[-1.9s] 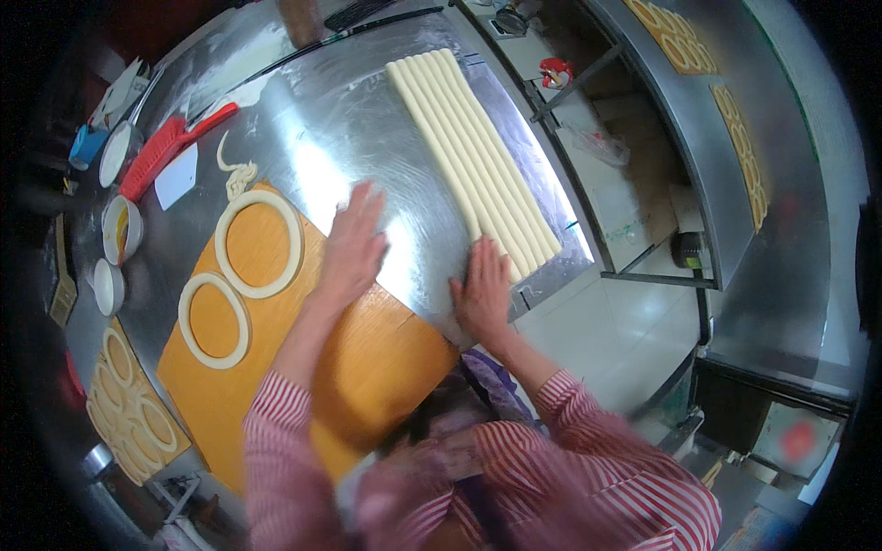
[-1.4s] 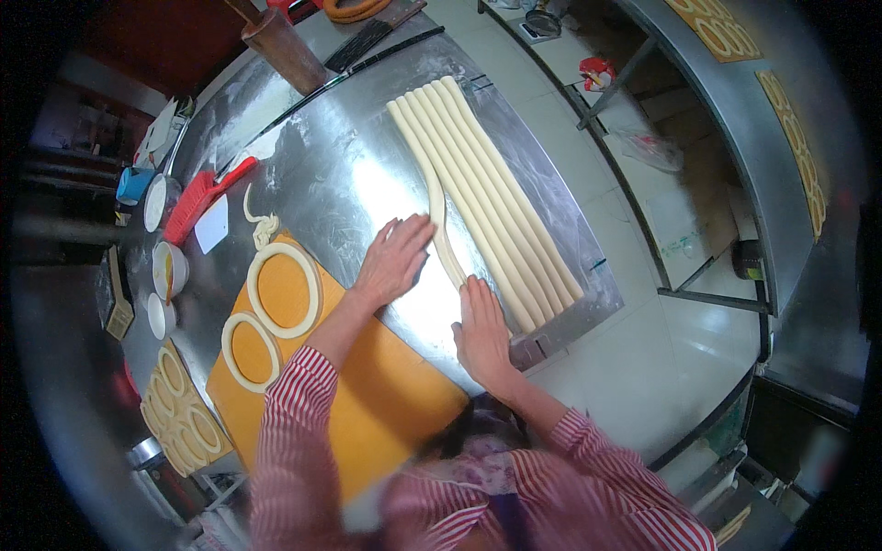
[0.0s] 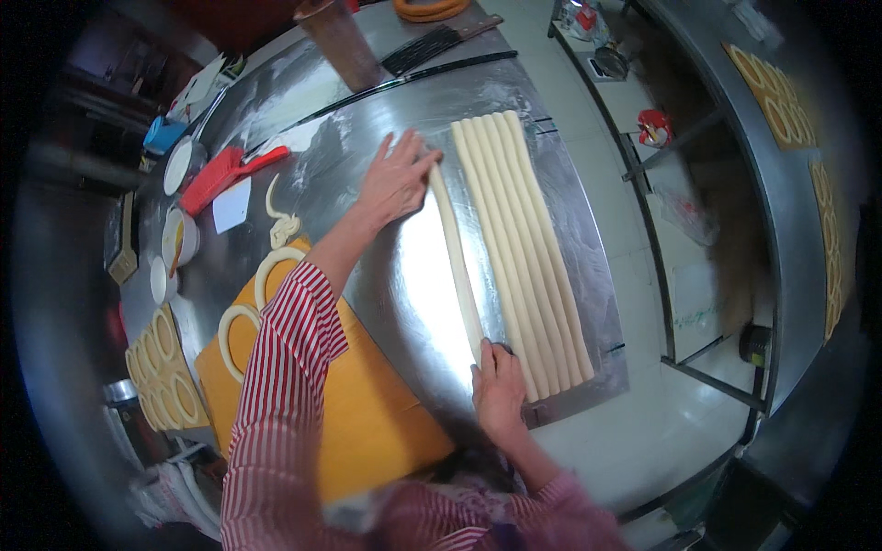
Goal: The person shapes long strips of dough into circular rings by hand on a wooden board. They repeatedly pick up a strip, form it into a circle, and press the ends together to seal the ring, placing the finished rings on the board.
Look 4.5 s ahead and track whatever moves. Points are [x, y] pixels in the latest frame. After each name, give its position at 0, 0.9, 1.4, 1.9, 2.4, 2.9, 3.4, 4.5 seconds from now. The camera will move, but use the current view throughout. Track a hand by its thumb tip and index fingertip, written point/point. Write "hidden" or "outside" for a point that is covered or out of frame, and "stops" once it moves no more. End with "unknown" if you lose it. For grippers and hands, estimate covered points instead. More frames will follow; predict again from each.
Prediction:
long pale dough strip (ring): [456, 259] [200, 371] [213, 347] stops
left hand: [417, 176]/[434, 146] [188, 393]/[186, 391] [221, 372]/[216, 373] [237, 413]/[236, 402] [227, 397]/[227, 387] [226, 392]/[228, 383] [251, 395]/[245, 385] [244, 392]/[237, 386]
right hand: [477, 369]/[486, 340] [231, 370]/[234, 352] [235, 352]/[235, 343] [257, 393]/[249, 388] [236, 399]/[234, 373] [237, 393]/[234, 365] [252, 391]/[240, 384] [244, 387]/[243, 382]

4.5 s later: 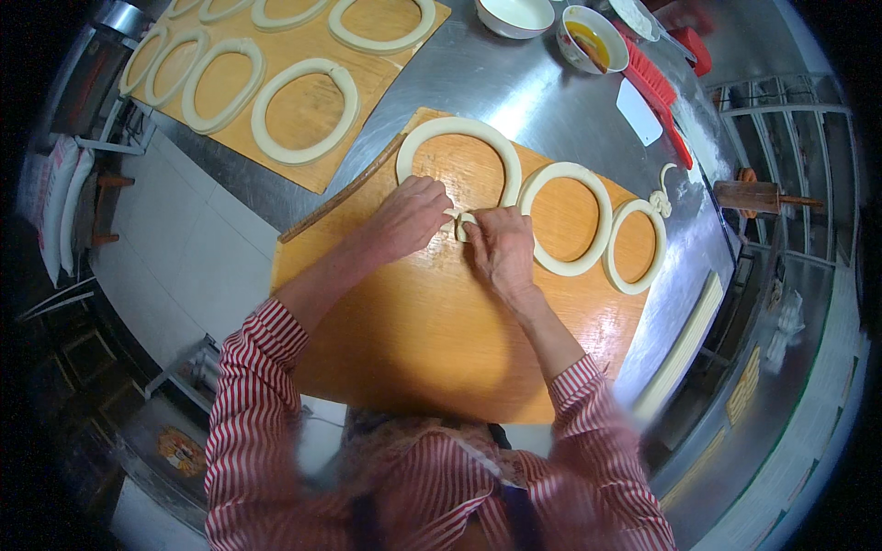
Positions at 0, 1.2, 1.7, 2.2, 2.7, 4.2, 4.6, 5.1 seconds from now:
long pale dough strip (ring): [462, 125] [458, 124] [461, 125] [463, 124] [461, 124] [471, 126] [492, 95] [443, 246]
left hand: [445, 222]/[449, 208] [435, 220]/[452, 197] [436, 235]/[445, 217] [452, 223]/[454, 210] [450, 230]/[452, 213] [429, 151]/[421, 114] [432, 123]/[428, 91] [458, 149]/[462, 123]
right hand: [469, 226]/[474, 219] [451, 227]/[457, 212] [467, 248]/[470, 229] [468, 222]/[468, 211] [463, 239]/[467, 220] [500, 166]/[520, 162] [532, 159]/[545, 138] [495, 174]/[513, 146]

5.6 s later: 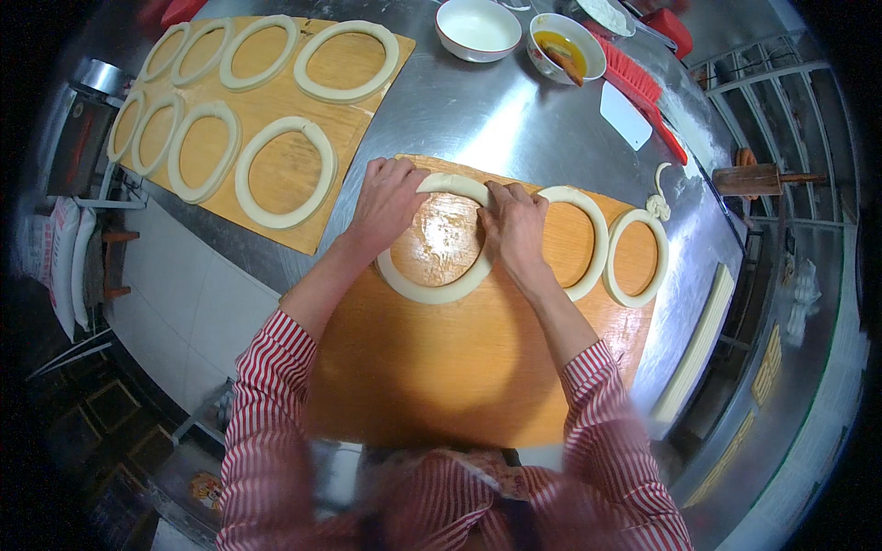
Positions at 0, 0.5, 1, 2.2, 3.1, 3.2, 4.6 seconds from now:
long pale dough strip (ring): [434, 295] [434, 282] [436, 282] [512, 321] stops
long pale dough strip (ring): [692, 340] [692, 340] [692, 340] [688, 330] [682, 320] [681, 319] [617, 312]
left hand: [427, 195]/[430, 167] [445, 178]/[452, 156] [433, 184]/[449, 160] [657, 342]/[670, 335] [704, 277]/[718, 281] [702, 275]/[717, 279] [549, 351]/[533, 339]
right hand: [483, 210]/[491, 186] [480, 194]/[486, 174] [475, 257]/[479, 252] [637, 384]/[663, 379] [656, 345]/[677, 335] [654, 346]/[676, 335] [632, 352]/[636, 339]

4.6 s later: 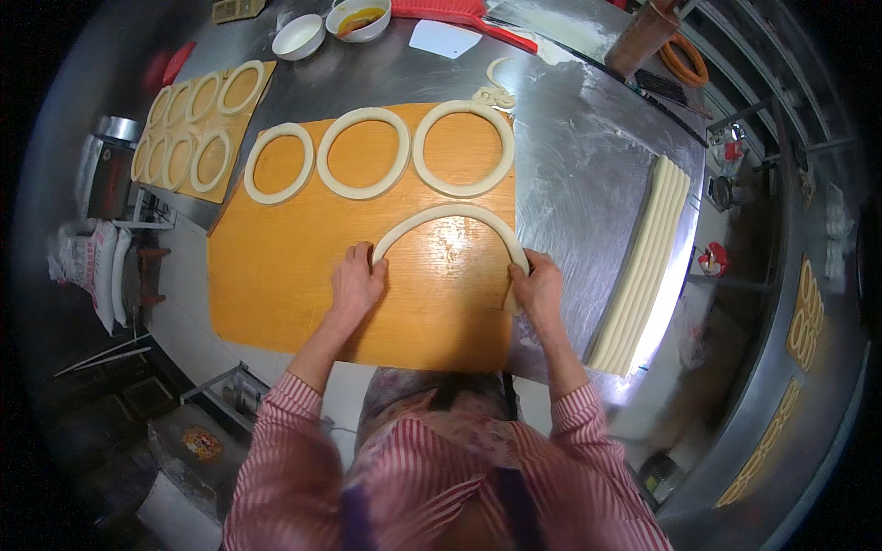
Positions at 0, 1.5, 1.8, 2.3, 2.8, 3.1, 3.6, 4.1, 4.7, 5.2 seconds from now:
long pale dough strip (ring): [453, 209] [438, 210] stops
left hand: [384, 258]/[366, 247] [451, 275]/[456, 265] [452, 267]/[455, 263] [473, 290]/[470, 279] [459, 289]/[462, 277] [460, 282]/[459, 274] [461, 285]/[460, 278] [450, 288]/[462, 266] [455, 301]/[458, 285] [460, 286]/[458, 278]
right hand: [515, 264]/[524, 250] [457, 284]/[465, 261] [460, 291]/[464, 260] [486, 287]/[483, 272] [482, 283]/[483, 274] [479, 281]/[482, 271] [477, 285]/[475, 274] [468, 291]/[472, 276] [485, 304]/[485, 288] [481, 285]/[478, 273]

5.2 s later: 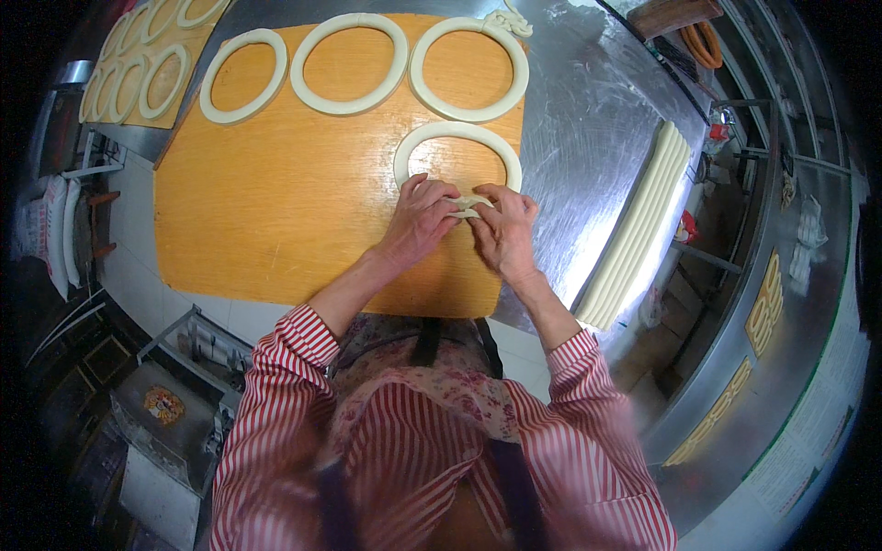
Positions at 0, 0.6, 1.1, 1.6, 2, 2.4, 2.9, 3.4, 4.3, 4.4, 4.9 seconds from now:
long pale dough strip (ring): [459, 129] [457, 128] [462, 130] [459, 131] [461, 130] [464, 130] [448, 242] [449, 256] [447, 249] [446, 250] [452, 242]
left hand: [453, 221]/[452, 212] [445, 228]/[453, 216] [442, 218]/[465, 179] [458, 215]/[475, 183] [454, 263]/[472, 239] [419, 154]/[412, 133] [386, 203]/[399, 188] [474, 168]/[490, 151] [465, 159]/[485, 136] [466, 160]/[488, 136] [429, 163]/[436, 127]
right hand: [476, 222]/[475, 208] [467, 232]/[471, 216] [462, 235]/[464, 220] [471, 254]/[469, 233] [508, 179]/[529, 159] [501, 169]/[515, 156] [518, 232]/[523, 196] [494, 184]/[503, 164] [497, 186]/[512, 164] [499, 198]/[516, 174] [494, 199]/[518, 176]

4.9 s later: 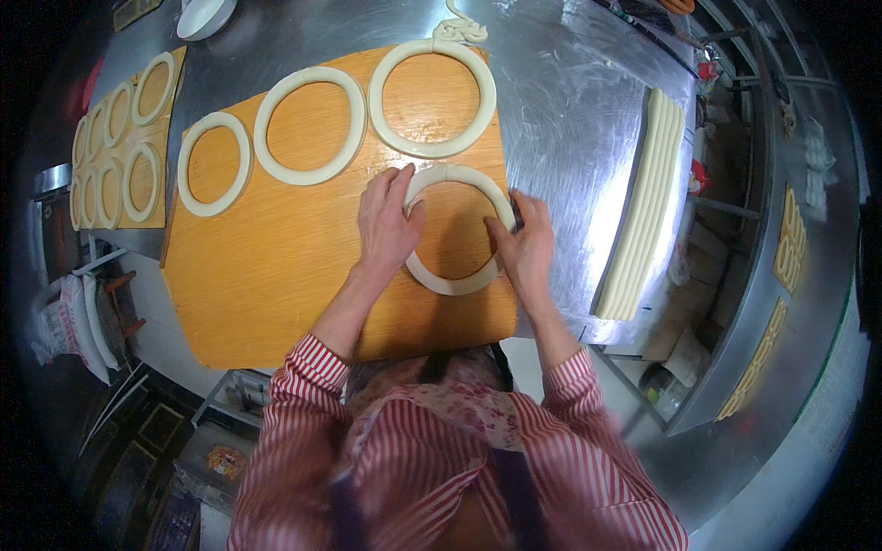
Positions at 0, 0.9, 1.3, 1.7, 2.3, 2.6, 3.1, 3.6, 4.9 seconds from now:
long pale dough strip (ring): [633, 201] [633, 201] [619, 188] [613, 200] [580, 163] [586, 162] [573, 191] [331, 182] [341, 174]
left hand: [417, 201]/[413, 165] [423, 262]/[430, 248] [490, 209]/[507, 192] [628, 183]/[648, 168] [613, 100]/[645, 107] [606, 101]/[625, 104] [539, 121]/[543, 106] [277, 233]/[268, 217] [343, 268]/[344, 253]
right hand: [491, 219]/[510, 191] [498, 242]/[522, 206] [565, 272]/[602, 262] [535, 262]/[576, 247] [545, 245]/[573, 228] [552, 257]/[566, 239] [590, 275]/[583, 266] [403, 246]/[420, 219] [353, 276]/[356, 244]

